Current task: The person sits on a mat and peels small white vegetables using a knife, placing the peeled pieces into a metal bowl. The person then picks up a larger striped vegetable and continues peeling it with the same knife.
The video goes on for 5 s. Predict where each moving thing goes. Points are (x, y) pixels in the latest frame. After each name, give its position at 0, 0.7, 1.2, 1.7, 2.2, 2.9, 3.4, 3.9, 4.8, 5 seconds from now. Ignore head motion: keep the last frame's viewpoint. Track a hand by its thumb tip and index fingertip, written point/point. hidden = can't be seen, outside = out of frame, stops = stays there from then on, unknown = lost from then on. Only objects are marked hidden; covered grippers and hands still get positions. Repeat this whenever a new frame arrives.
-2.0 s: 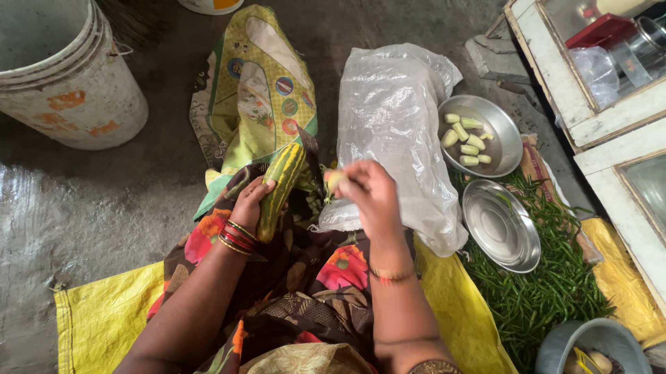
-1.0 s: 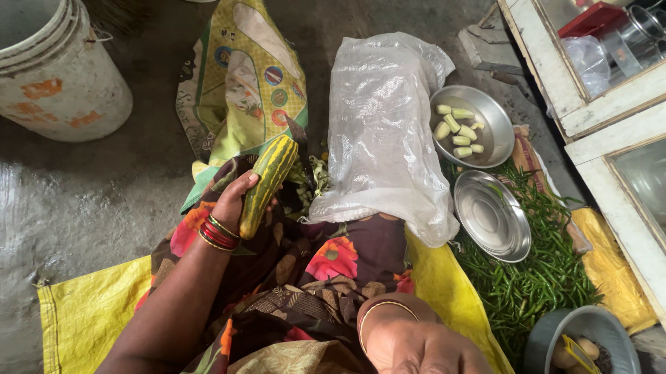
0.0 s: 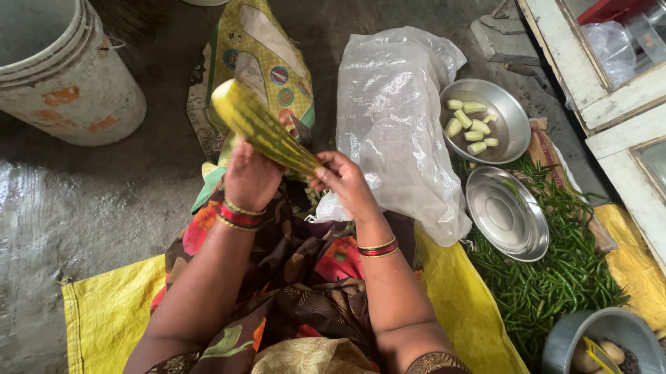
yellow-green striped gourd: (265, 130) (280, 195) (283, 191) (286, 196) (271, 187) (274, 193) (284, 195) (313, 171) (317, 158) (309, 168)
left hand: (238, 137)/(272, 114) (277, 190)/(283, 176) (280, 185)/(283, 172) (284, 186)/(281, 178) (259, 175)/(277, 175) (258, 183)/(281, 177) (275, 195)/(292, 180) (306, 198)/(303, 159) (311, 183)/(301, 153) (312, 185)/(297, 161)
right hand: (320, 168)/(316, 158) (325, 159)/(320, 149) (323, 154)/(317, 146) (319, 166)/(318, 159) (337, 197)/(326, 178) (348, 289)/(347, 269) (350, 164)/(353, 158) (329, 162)/(325, 150) (328, 155)/(328, 143) (325, 158)/(327, 147)

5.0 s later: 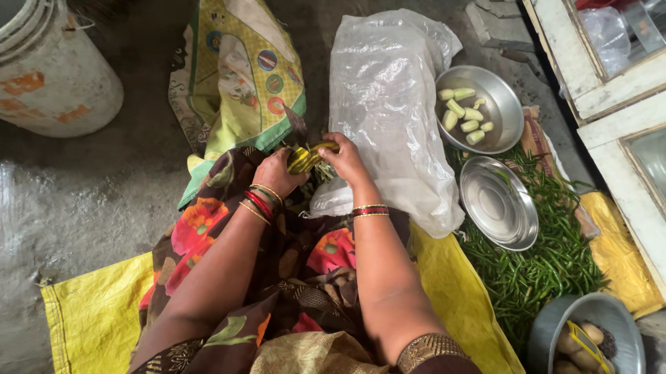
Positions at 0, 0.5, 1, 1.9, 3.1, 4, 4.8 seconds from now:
yellow-green striped gourd: (304, 159) (289, 173) (289, 171) (318, 149) (291, 162) (280, 125) (301, 159)
narrow striped gourd piece: hidden (334, 141) (325, 157) (339, 174) hidden hidden hidden
thick striped gourd chunk: hidden hidden hidden hidden (325, 142) (313, 147) (326, 126)
left hand: (307, 177)/(291, 152) (295, 161)/(285, 151) (282, 165)/(290, 148) (313, 170)/(299, 134) (298, 161)/(280, 152) (262, 114)/(286, 106) (298, 154)/(304, 142)
right hand: (320, 149)/(322, 137) (330, 144)/(337, 139) (334, 161)/(343, 152) (331, 149)/(332, 128) (317, 146)/(331, 134) (322, 164)/(315, 143) (316, 146)/(312, 137)

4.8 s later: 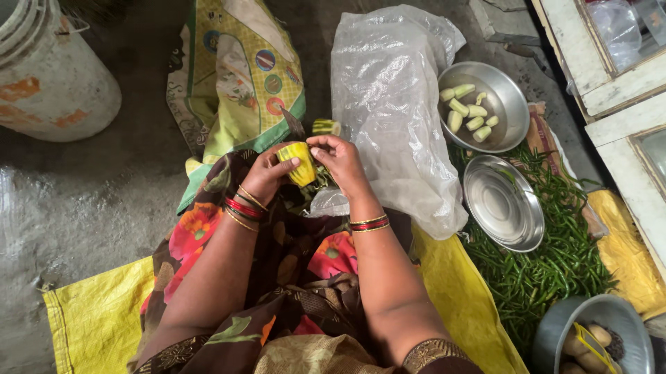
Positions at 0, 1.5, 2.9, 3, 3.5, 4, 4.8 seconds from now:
yellow-green striped gourd: (299, 163) (300, 157) (289, 148) (288, 146) (281, 152) (295, 159) (298, 162)
left hand: (295, 159)/(301, 147) (301, 154)/(299, 148) (289, 142)/(289, 141) (288, 141)/(288, 141) (274, 155)/(275, 136) (292, 158)/(295, 137) (295, 154)/(296, 148)

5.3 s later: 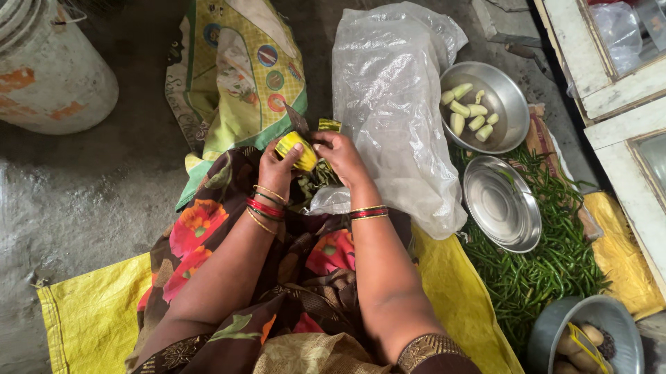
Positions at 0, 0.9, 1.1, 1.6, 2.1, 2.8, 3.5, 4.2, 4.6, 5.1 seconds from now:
left hand: (298, 146)/(294, 137) (286, 144)/(285, 133) (288, 150)/(293, 134) (300, 151)/(303, 141) (298, 148)/(300, 147) (296, 147)/(294, 139) (286, 145)/(284, 139) (292, 159)/(298, 138) (297, 156)/(298, 141) (298, 155)/(300, 139)
right hand: (314, 147)/(309, 137) (318, 160)/(317, 153) (323, 161)/(321, 154) (318, 149)/(311, 140) (314, 147)/(311, 141) (315, 149)/(311, 143) (314, 153)/(311, 146) (318, 151)/(310, 140) stops

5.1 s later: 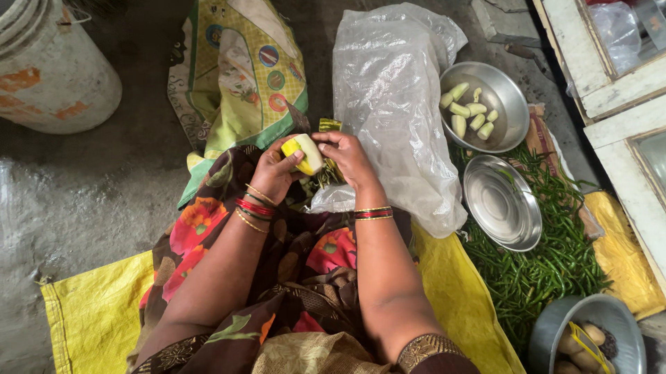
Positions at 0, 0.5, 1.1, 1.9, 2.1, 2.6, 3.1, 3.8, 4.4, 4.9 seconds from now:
left hand: (298, 153)/(300, 138) (303, 152)/(303, 137) (293, 146)/(293, 137) (287, 148)/(286, 131) (286, 151)/(292, 133) (295, 150)/(303, 141) (293, 150)/(301, 147) (298, 152)/(300, 143) (293, 145)/(291, 139) (300, 148)/(299, 138)
right hand: (320, 149)/(312, 138) (326, 148)/(316, 137) (323, 150)/(314, 138) (322, 155)/(317, 145) (323, 159)/(321, 153) (318, 146)/(312, 139) stops

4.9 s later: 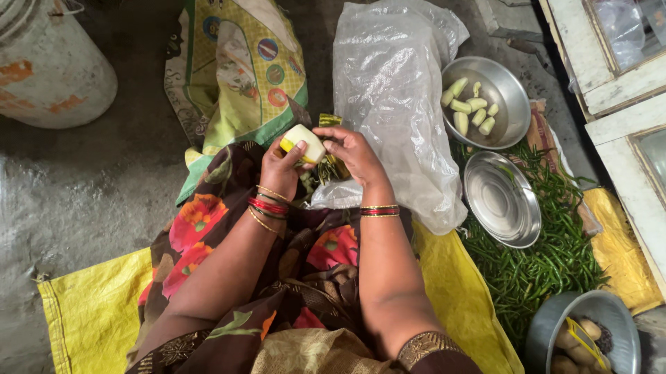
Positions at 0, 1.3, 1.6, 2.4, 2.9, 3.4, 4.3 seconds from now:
yellow-green striped gourd: (303, 145) (288, 143) (286, 144) (303, 156) (304, 157) (302, 147) (289, 143)
left hand: (300, 144)/(299, 134) (285, 139)/(284, 136) (283, 140)/(278, 126) (297, 151)/(305, 137) (298, 151)/(304, 145) (295, 142)/(298, 133) (286, 139)/(284, 130)

